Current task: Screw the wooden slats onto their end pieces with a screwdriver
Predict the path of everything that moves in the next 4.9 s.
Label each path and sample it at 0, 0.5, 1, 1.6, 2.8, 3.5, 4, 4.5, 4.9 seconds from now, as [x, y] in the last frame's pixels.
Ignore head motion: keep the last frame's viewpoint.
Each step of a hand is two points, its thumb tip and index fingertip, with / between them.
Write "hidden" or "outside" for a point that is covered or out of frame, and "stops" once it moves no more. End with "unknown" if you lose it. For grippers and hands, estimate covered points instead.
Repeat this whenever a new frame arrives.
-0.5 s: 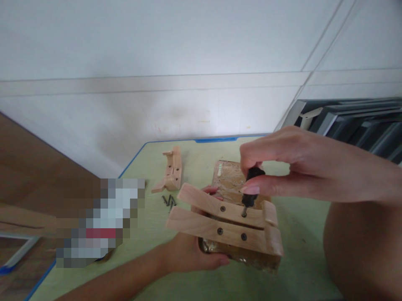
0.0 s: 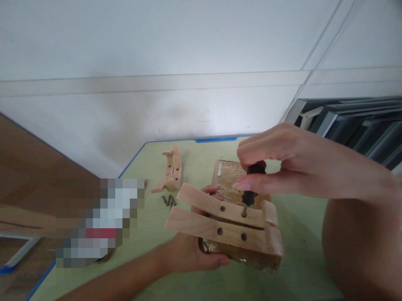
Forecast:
black-handled screwdriver: [251, 190] [251, 189] [252, 189] [246, 183] [245, 193] [246, 190] [251, 194] stops
left hand: [228, 267]/[221, 200] [229, 266]/[220, 199] [228, 266]/[217, 196] [228, 267]/[222, 202] [227, 263]/[217, 198] [228, 265]/[219, 199] [229, 264]/[218, 194] [228, 269]/[227, 219] [227, 269]/[227, 211]
right hand: [238, 192]/[274, 180] [233, 187]/[275, 177] [237, 186]/[278, 177] [230, 166]/[257, 170] [257, 183]/[231, 187] [249, 187]/[243, 190] [254, 204]/[258, 196] [247, 201]/[274, 187] [237, 178]/[278, 173]

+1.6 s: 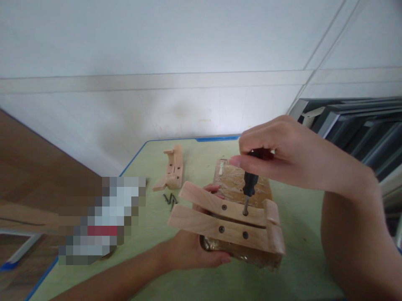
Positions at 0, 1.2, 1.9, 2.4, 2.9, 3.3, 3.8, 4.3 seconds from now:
black-handled screwdriver: [251, 181] [250, 191] [250, 188] [256, 192] [256, 191] [256, 190] [261, 192] [259, 189]
left hand: [230, 264]/[224, 201] [229, 260]/[220, 196] [230, 262]/[222, 198] [232, 261]/[220, 193] [230, 265]/[229, 218] [230, 266]/[229, 209] [230, 262]/[228, 205] [229, 260]/[217, 195]
right hand: [234, 164]/[261, 169] [262, 181]/[236, 185] [254, 185]/[248, 189] [259, 201]/[262, 194] [253, 198]/[278, 185] [242, 176]/[283, 172] [256, 188]/[259, 191] [270, 197]/[257, 190]

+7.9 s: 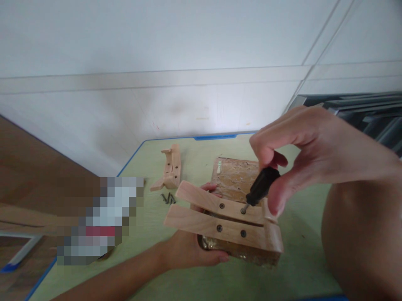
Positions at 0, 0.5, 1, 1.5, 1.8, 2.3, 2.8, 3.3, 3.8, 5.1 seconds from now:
black-handled screwdriver: [260, 187] [257, 185] [251, 187] [253, 185] [253, 185] [254, 183] [255, 183] [253, 183] [255, 180] [254, 186]
left hand: [229, 262]/[222, 199] [230, 262]/[228, 206] [225, 260]/[226, 207] [226, 259]/[222, 199] [227, 262]/[218, 195] [227, 260]/[220, 198] [226, 262]/[220, 199] [228, 262]/[225, 203] [229, 265]/[220, 198] [228, 258]/[220, 194]
right hand: [263, 212]/[293, 178] [245, 175]/[276, 174] [274, 176]/[247, 182] [272, 174]/[247, 179] [264, 178]/[246, 181] [261, 184]/[260, 182] [253, 177]/[276, 177] [244, 170]/[292, 161] [252, 161]/[290, 161] [275, 176]/[249, 183]

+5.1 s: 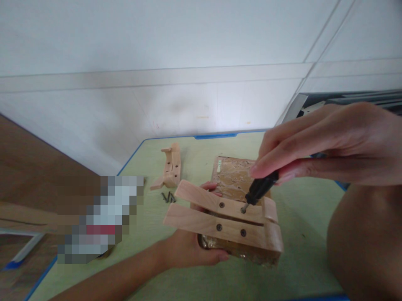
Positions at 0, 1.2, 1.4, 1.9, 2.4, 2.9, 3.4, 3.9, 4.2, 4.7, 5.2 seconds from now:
black-handled screwdriver: [259, 187] [262, 183] [261, 182] [263, 179] [255, 179] [259, 186] [257, 183] [257, 184] [260, 183] [262, 182] [259, 184]
left hand: [229, 262]/[220, 194] [230, 265]/[219, 194] [231, 260]/[217, 190] [234, 260]/[223, 193] [227, 260]/[219, 195] [226, 261]/[219, 198] [229, 267]/[223, 202] [229, 261]/[228, 205] [228, 262]/[222, 200] [230, 260]/[224, 198] [227, 262]/[228, 208]
right hand: [283, 176]/[254, 184] [271, 174]/[271, 176] [260, 172]/[285, 176] [252, 159]/[300, 156] [271, 174]/[247, 176] [282, 176]/[252, 181] [269, 173]/[253, 177] [265, 183]/[258, 183] [259, 174]/[288, 173] [255, 160]/[304, 155] unknown

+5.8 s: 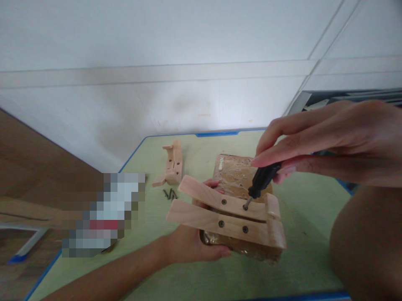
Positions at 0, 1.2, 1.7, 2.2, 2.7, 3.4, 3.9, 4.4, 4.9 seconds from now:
black-handled screwdriver: [261, 181] [264, 182] [263, 181] [267, 183] [255, 178] [282, 156] [286, 152] [294, 141] [264, 146]
tape-wrapped board with wooden hooks attached: [242, 209] [241, 208] [242, 208] [242, 208] [242, 209] [239, 207] [245, 197] stops
left hand: [230, 256]/[231, 203] [232, 256]/[232, 202] [231, 254]/[232, 204] [232, 252]/[231, 202] [230, 253]/[231, 205] [214, 228]/[221, 178] [207, 180]/[208, 169] [204, 179]/[205, 169] [202, 181]/[207, 174]
right hand: [283, 168]/[255, 177] [272, 184]/[265, 183] [261, 180]/[290, 174] [254, 173]/[312, 158] [247, 192]/[255, 176] [275, 166]/[276, 159] [281, 158]/[281, 151] [318, 143]/[322, 123] [273, 149]/[265, 147]

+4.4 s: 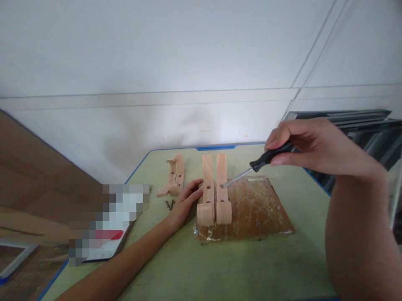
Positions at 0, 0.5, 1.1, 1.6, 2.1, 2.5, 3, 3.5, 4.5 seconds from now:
black-handled screwdriver: [259, 163] [253, 161] [258, 165] hidden hidden hidden hidden hidden [253, 169]
tape-wrapped board with wooden hooks attached: [241, 207] [238, 209] [235, 214] stops
curved wooden hook slat: [180, 175] [180, 175] [180, 175] [180, 175] [178, 176] [179, 176] [178, 160] [177, 143] [231, 193]
left hand: [203, 189]/[204, 181] [201, 191]/[206, 185] [200, 192]/[204, 185] [165, 174]/[165, 167] [176, 187]/[173, 181] [180, 195]/[176, 190] [183, 186]/[179, 178] [193, 198]/[189, 181] [256, 226]/[252, 211]
right hand: [273, 164]/[275, 152] [260, 165]/[254, 162] [264, 166]/[262, 163] unknown

